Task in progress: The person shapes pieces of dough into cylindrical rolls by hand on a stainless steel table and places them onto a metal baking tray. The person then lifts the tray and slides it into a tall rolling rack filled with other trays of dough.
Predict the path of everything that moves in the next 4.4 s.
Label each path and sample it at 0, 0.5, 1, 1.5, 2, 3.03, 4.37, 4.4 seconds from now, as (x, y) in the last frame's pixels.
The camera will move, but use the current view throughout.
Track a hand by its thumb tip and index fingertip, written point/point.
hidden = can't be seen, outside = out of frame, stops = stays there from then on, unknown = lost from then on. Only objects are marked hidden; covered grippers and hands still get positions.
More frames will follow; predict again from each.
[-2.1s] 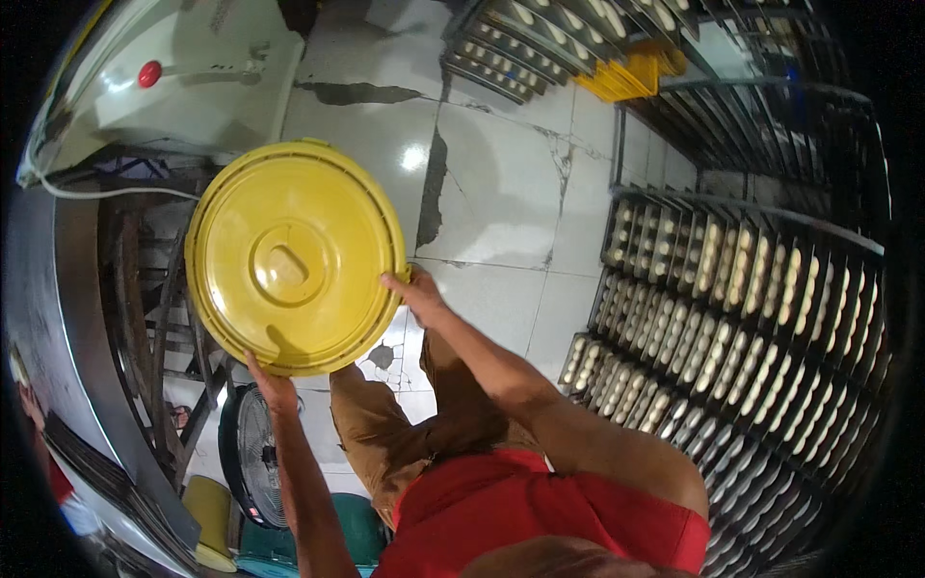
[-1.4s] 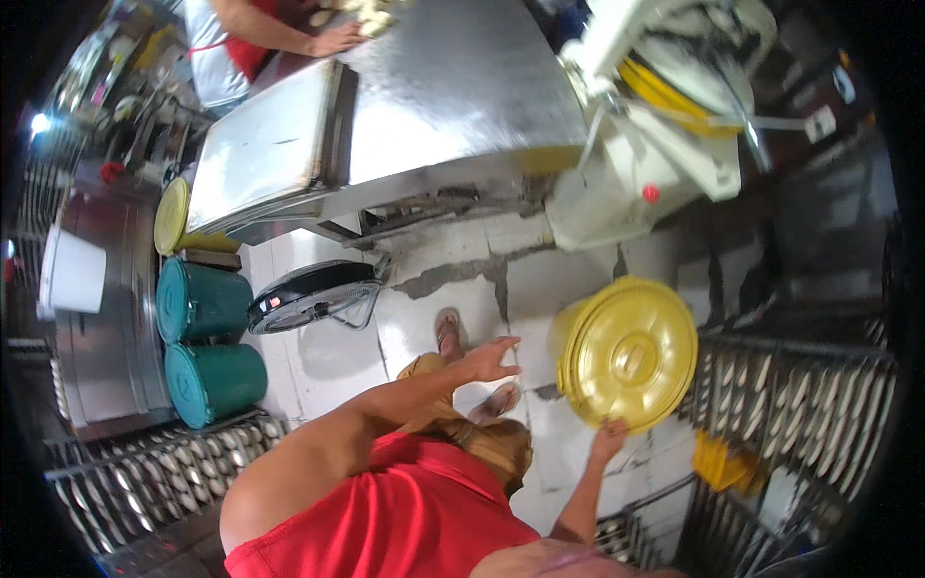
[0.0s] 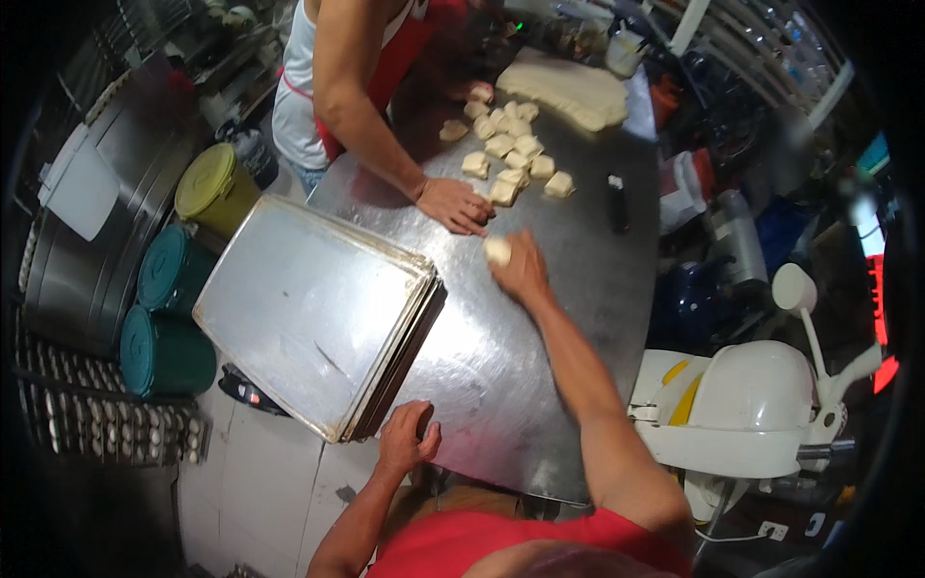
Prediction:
dough piece: (496, 250) (508, 381) (447, 415) (466, 412) (471, 388) hidden hidden hidden
dough piece: (504, 251) (516, 384) (548, 445) (534, 447) (538, 428) hidden hidden hidden
left hand: (435, 425)/(426, 404) (498, 389)/(513, 354) (448, 427)/(444, 392) (468, 439)/(455, 394) (461, 397)/(463, 365) (502, 382)/(501, 350) (494, 387)/(487, 352) (489, 402)/(484, 361)
right hand: (494, 261)/(506, 247) (509, 392)/(518, 363) (534, 452)/(557, 424) (504, 467)/(543, 433) (534, 428)/(539, 398) (528, 381)/(545, 353) (532, 394)/(544, 369) (532, 407)/(545, 380)

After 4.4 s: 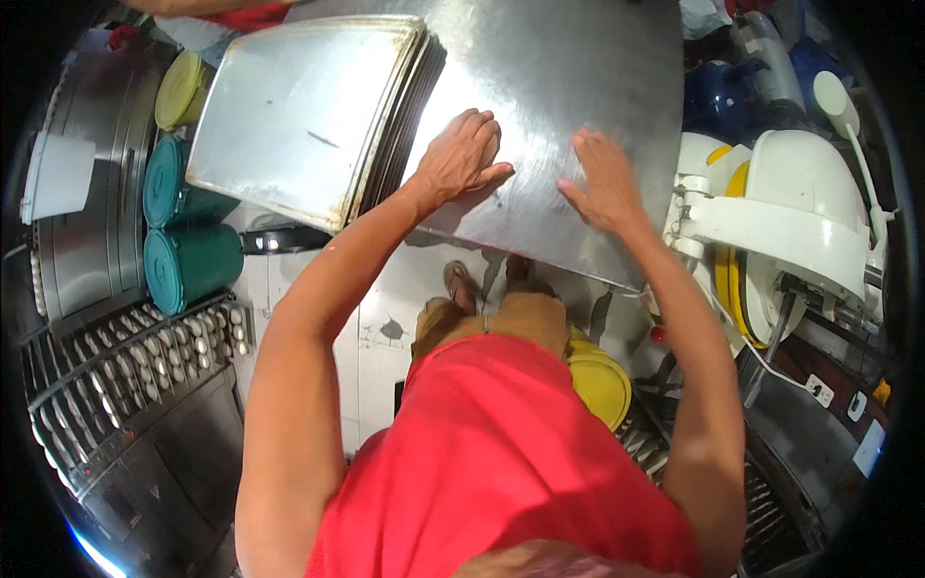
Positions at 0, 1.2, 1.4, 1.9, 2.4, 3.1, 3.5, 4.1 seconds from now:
dough piece: hidden (489, 163) (496, 154) (493, 155) (487, 164) (494, 164) (468, 211) (484, 205)
dough piece: hidden (583, 186) (580, 170) (584, 181) (592, 194) (588, 190) (608, 231) (609, 229)
left hand: (514, 166)/(499, 121) (513, 176)/(488, 150) (518, 159)/(495, 146) (517, 164)/(490, 151) (511, 173)/(481, 159) (512, 165)/(492, 157) (493, 261)/(475, 203) (528, 240)/(499, 187)
right hand: (565, 170)/(575, 138) (565, 175)/(586, 170) (561, 164)/(581, 161) (567, 177)/(587, 168) (570, 193)/(586, 175) (567, 189)/(580, 165) (575, 267)/(603, 214) (567, 266)/(596, 213)

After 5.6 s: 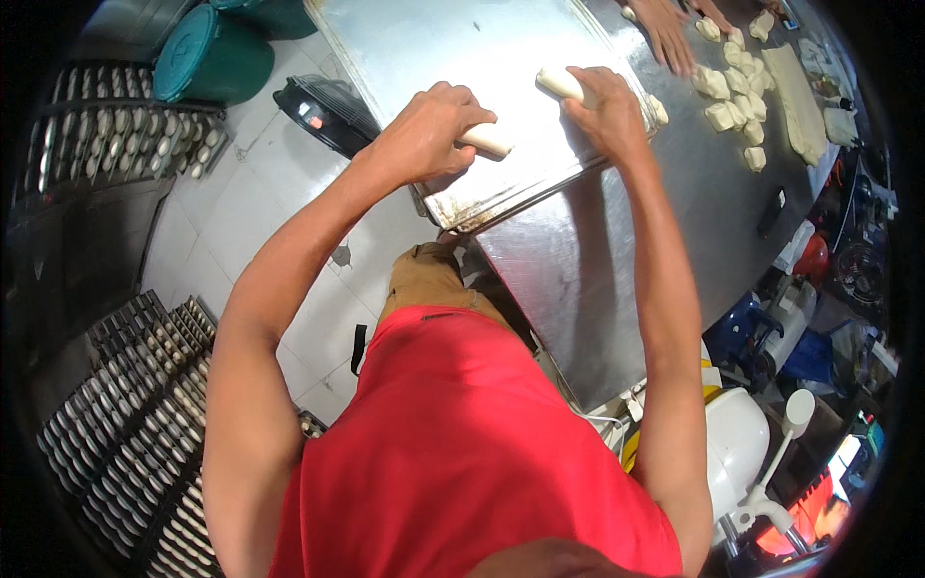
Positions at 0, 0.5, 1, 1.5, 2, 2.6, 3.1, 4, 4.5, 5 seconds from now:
dough piece: (562, 84) (565, 87) (581, 95) stops
dough piece: hidden hidden hidden (703, 101) (630, 216) (604, 235) (584, 251) hidden hidden hidden
dough piece: (658, 110) (658, 110) (681, 140) (656, 239) (679, 234) (644, 280) (623, 295) (621, 334) (620, 341) (616, 342)
left hand: (462, 142)/(485, 115) (458, 161)/(481, 121) (623, 123)/(654, 88) (709, 120)/(706, 90) (625, 216)/(637, 207) (637, 232)/(645, 174) (571, 270)/(600, 231) (618, 260)/(636, 237) (598, 282)/(619, 248) (581, 291)/(614, 255)
right hand: (568, 97)/(575, 67) (581, 98)/(590, 64) (687, 149)/(686, 137) (643, 241)/(674, 235) (667, 236)/(685, 229) (655, 265)/(683, 268) (603, 298)/(649, 283) (632, 267)/(659, 256) (625, 287)/(656, 271) (613, 297)/(649, 287)

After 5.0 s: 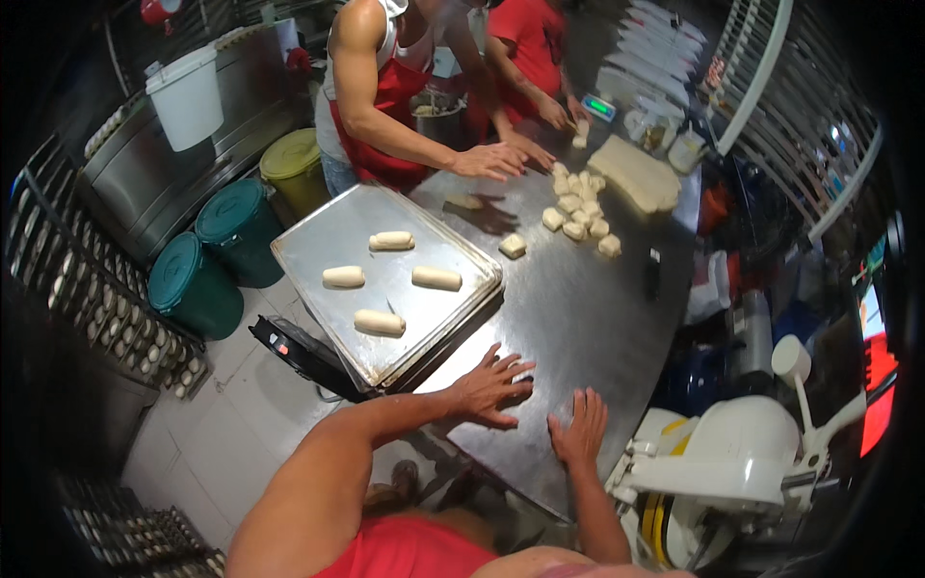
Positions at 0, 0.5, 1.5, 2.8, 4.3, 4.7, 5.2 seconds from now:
dough piece: hidden (469, 404) (500, 389) (502, 393) (473, 427) (493, 396) (517, 381)
dough piece: (570, 451) (568, 455) (569, 430) (566, 429) (558, 481) (574, 445) (586, 427)
left hand: (515, 424)/(529, 385) (518, 388)/(519, 382) (509, 402)/(495, 384) (516, 398)/(503, 383) (479, 460)/(487, 419) (527, 409)/(523, 366) (543, 375)/(549, 343)
right hand: (551, 420)/(577, 396) (566, 398)/(577, 384) (555, 416)/(570, 402) (551, 419)/(569, 404) (532, 500)/(569, 467) (543, 437)/(584, 412) (567, 385)/(601, 367)

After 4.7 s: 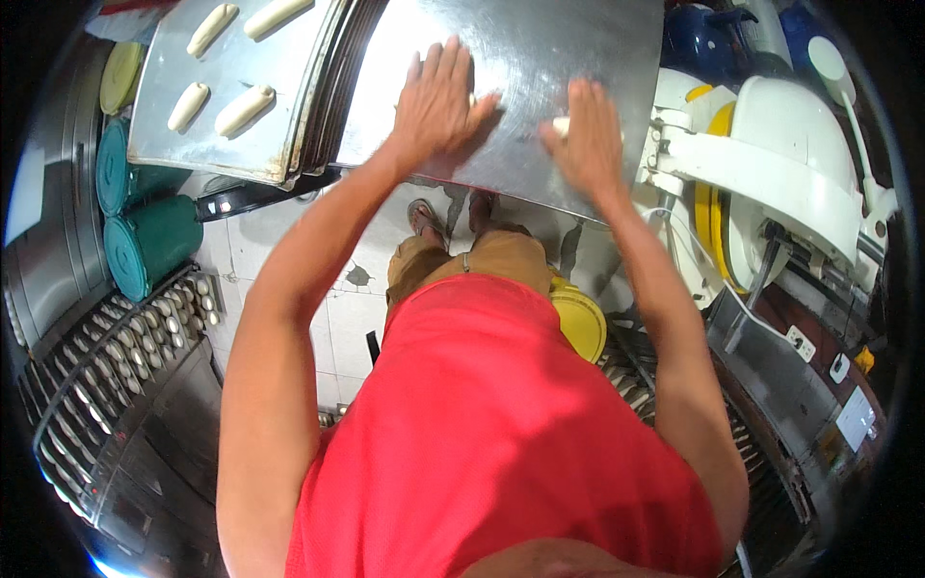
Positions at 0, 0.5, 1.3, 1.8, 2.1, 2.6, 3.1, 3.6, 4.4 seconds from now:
dough piece: (441, 101) (462, 69) (459, 130) (161, 99) (152, 116) stops
dough piece: (581, 129) (589, 102) (583, 128) (158, 46) (160, 56) stops
dough piece: (188, 105) (188, 105) (188, 105) (188, 105) (188, 105) (318, 25) (378, 71) (420, 107) (432, 89)
dough piece: (211, 29) (211, 29) (211, 29) (211, 29) (211, 29) outside (510, 37) (567, 123) (548, 61)
left hand: (497, 98)/(463, 48) (499, 49)/(486, 8) (446, 143)/(447, 120) (163, 117)/(161, 94) (175, 120)/(154, 93) (330, 46)/(327, 5) (479, 68)/(454, 22) (475, 148)/(452, 95) (416, 106)/(418, 87)
right hand: (535, 128)/(577, 82) (537, 53)/(577, 21) (595, 138)/(585, 113) (174, 41)/(169, 28) (197, 40)/(196, 9) outside (532, 60)/(562, 22) (530, 161)/(556, 110) (562, 75)/(551, 53)

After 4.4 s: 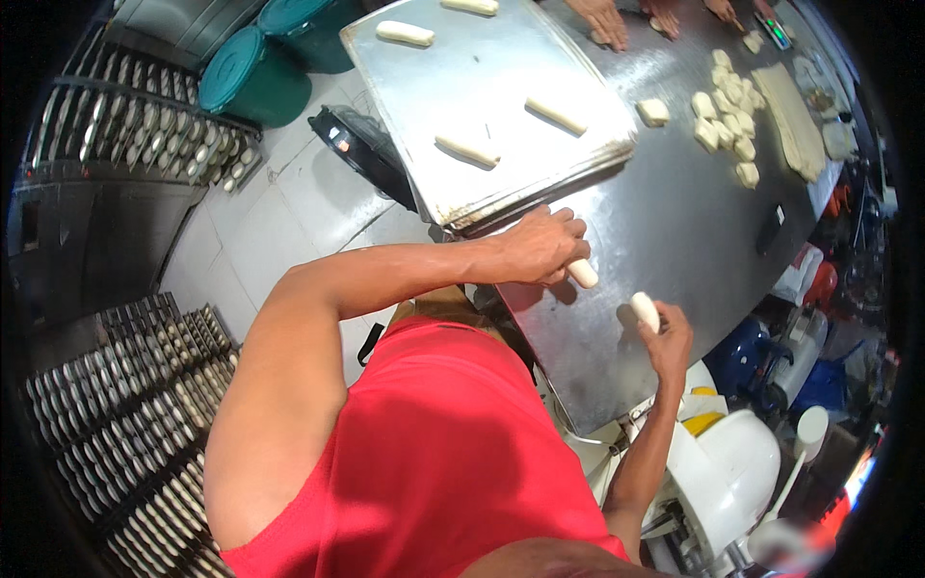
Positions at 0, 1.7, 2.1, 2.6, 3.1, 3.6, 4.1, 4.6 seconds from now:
metal baking tray: (484, 98) (472, 106) (482, 99) (440, 92) (246, 241) (209, 476) outside outside
dough piece: (468, 149) (468, 149) (475, 151) (428, 153) (292, 340) (243, 478) (276, 573) outside
dough piece: (556, 114) (556, 114) (562, 117) (521, 123) (353, 261) (192, 470) (224, 570) outside
dough piece: (405, 33) (405, 33) (408, 33) (373, 45) (156, 199) (182, 486) outside outside
dough piece: (470, 4) (470, 4) (471, 4) (435, 15) (175, 122) (151, 472) outside outside
dough piece: (578, 267) (439, 93) (441, 88) (403, 85) (216, 235) (204, 471) outside outside
dough piece: (646, 311) (520, 59) (517, 53) (469, 62) (234, 201) (167, 454) outside outside
left hand: (559, 265)/(571, 255) (421, 184)/(408, 145) (420, 166)/(411, 157) (372, 152)/(363, 152) (232, 381)/(234, 357) (261, 515)/(250, 496) outside outside
right hand: (644, 325)/(652, 305) (544, 69)/(554, 53) (599, 85)/(605, 85) (556, 65)/(557, 76) (379, 73)/(377, 75) (142, 404)/(158, 386) (186, 475)/(195, 473) (242, 493)/(246, 488)

